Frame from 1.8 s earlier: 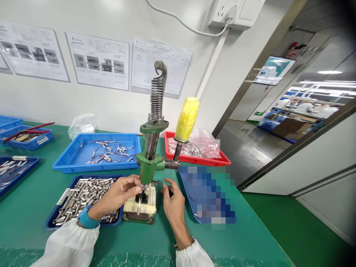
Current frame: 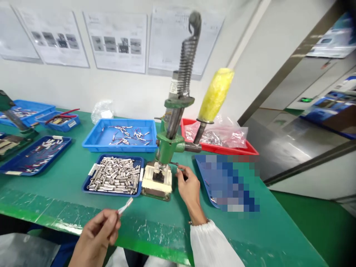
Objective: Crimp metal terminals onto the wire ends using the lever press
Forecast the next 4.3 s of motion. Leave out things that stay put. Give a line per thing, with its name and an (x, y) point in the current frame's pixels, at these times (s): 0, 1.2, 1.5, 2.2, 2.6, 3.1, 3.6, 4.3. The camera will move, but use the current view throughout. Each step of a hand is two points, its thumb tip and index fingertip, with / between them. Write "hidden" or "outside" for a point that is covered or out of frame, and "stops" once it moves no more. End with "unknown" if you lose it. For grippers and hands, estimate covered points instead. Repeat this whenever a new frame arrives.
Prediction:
small cylindrical part with wire leads: (177, 167) (176, 167) (177, 167) (160, 172) stops
metal terminal sleeve: hidden hidden hidden (143, 160) (149, 160) (159, 167) (161, 167) (162, 169)
left hand: (115, 218)/(116, 225) (137, 162)/(138, 161) (136, 163)/(138, 164) (142, 161)/(144, 159) (149, 160)/(149, 158) (162, 166)/(164, 156) (156, 170)/(158, 163) (157, 169)/(158, 165)
right hand: (179, 170)/(177, 167) (179, 168)/(177, 167) (181, 168)/(182, 165) (158, 172)/(159, 184) (160, 173)/(160, 185) (161, 173)/(160, 185) (205, 147)/(206, 149) (206, 186)/(204, 172)

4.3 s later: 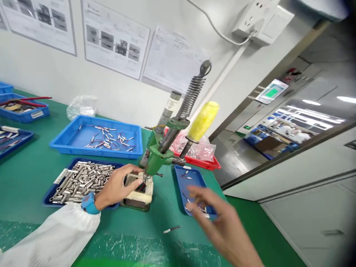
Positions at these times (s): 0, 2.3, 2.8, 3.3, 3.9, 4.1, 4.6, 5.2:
small cylindrical part with wire leads: (145, 180) (128, 161) hidden hidden hidden hidden hidden hidden
small cylindrical part with wire leads: (170, 230) hidden hidden (172, 206) (145, 181) stops
metal terminal sleeve: (145, 178) (127, 160) hidden hidden hidden hidden hidden hidden
metal terminal sleeve: hidden hidden hidden hidden (126, 169) (129, 169) (137, 168) (143, 175)
left hand: (140, 178)/(141, 173) (125, 159)/(124, 156) (122, 154)/(121, 146) (119, 174)/(121, 172) (124, 170)/(125, 169) (128, 170)/(129, 168) (136, 169)/(135, 165) (142, 175)/(145, 168)

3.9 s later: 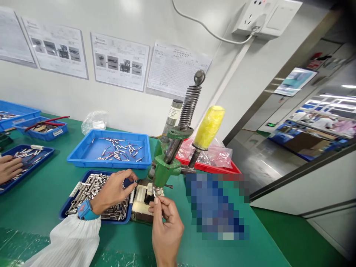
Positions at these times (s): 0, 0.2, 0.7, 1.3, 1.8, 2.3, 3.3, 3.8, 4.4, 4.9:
small cylindrical part with wire leads: (156, 196) (155, 194) (153, 194) (154, 193) (154, 191) (155, 192) (154, 194) (151, 189) hidden hidden
small cylindrical part with wire leads: hidden hidden hidden hidden hidden hidden (187, 194) (180, 199) (179, 201) (154, 194)
metal terminal sleeve: (136, 182) (140, 182) (147, 181) (154, 189) (154, 189) (155, 189) (155, 191) (151, 187) hidden hidden
left hand: (135, 182)/(136, 181) (139, 182)/(140, 181) (146, 182)/(145, 178) (153, 189)/(156, 181) (150, 190)/(152, 184) (151, 191)/(152, 185) (152, 192)/(153, 185) (150, 184)/(150, 183) (128, 186)/(131, 187) (138, 181)/(140, 179)
right hand: (157, 200)/(156, 199) (156, 199)/(155, 199) (153, 195)/(151, 208) (153, 197)/(152, 210) (206, 116)/(204, 118) (221, 179)/(220, 172) (187, 197)/(188, 191) (181, 200)/(179, 193) (178, 204)/(176, 200) (153, 195)/(150, 206)

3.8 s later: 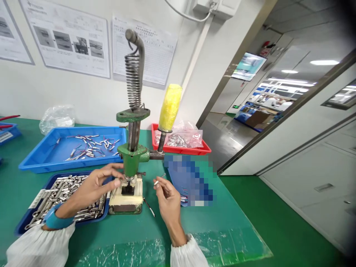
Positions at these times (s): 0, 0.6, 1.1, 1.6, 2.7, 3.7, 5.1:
small cylindrical part with wire leads: (156, 183) (154, 186) (128, 185) (128, 184) stops
small cylindrical part with wire leads: (151, 210) (151, 210) (151, 210) (151, 210) (151, 210) (148, 209) (165, 202)
metal terminal sleeve: hidden hidden (113, 175) (123, 176) (127, 180) stops
left hand: (121, 176)/(123, 175) (104, 182)/(107, 183) (110, 176)/(113, 174) (121, 176)/(121, 173) (122, 183)/(127, 170) (123, 182)/(126, 176) (124, 181)/(125, 181)
right hand: (157, 184)/(156, 178) (153, 189)/(152, 185) (126, 186)/(126, 197) (128, 187)/(127, 200) (159, 158)/(162, 161) (151, 208)/(149, 216) (163, 207)/(164, 205)

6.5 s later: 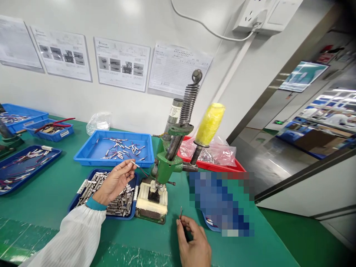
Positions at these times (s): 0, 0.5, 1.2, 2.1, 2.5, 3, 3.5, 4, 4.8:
small cylindrical part with wire leads: (137, 166) (137, 166) (159, 218) (172, 216) (170, 217) (169, 217) (168, 214) (166, 212) (156, 215)
metal terminal sleeve: (136, 165) (136, 164) (159, 215) (173, 212) (170, 214) (169, 213) (168, 211) (166, 209) (155, 213)
left hand: (134, 164)/(134, 161) (133, 163)/(133, 161) (162, 206)/(159, 208) (165, 244)/(168, 248) (164, 243)/(164, 249) (164, 243)/(162, 250) (164, 242)/(165, 248) (160, 241)/(158, 250) (158, 209)/(157, 205)
right hand: (178, 220)/(179, 219) (181, 220)/(182, 220) (180, 225)/(171, 226) (172, 222)/(165, 227) (170, 224)/(164, 226) (169, 225)/(164, 224) (168, 219)/(166, 225) (166, 216)/(164, 227) (159, 223)/(153, 225)

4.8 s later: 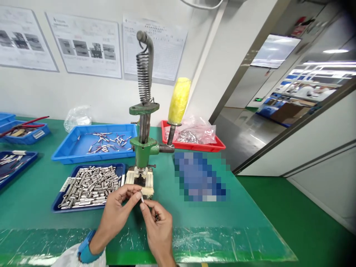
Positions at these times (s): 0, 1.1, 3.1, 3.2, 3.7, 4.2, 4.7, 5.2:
small cylindrical part with wire leads: (141, 198) (142, 177) (141, 178) hidden hidden hidden hidden hidden
small cylindrical part with wire leads: hidden hidden hidden hidden hidden (174, 196) (139, 174) (141, 178)
metal terminal sleeve: (141, 196) (141, 173) (141, 176) hidden hidden hidden hidden hidden
metal terminal sleeve: hidden hidden hidden hidden hidden hidden (116, 176) (132, 169)
left hand: (140, 192)/(141, 189) (124, 211)/(127, 207) (135, 172)/(138, 173) (111, 152)/(114, 145) (113, 169)/(118, 169) (119, 168)/(124, 166) (115, 180)/(115, 172) (132, 173)/(134, 167)
right hand: (142, 203)/(138, 207) (159, 188)/(164, 180) unknown

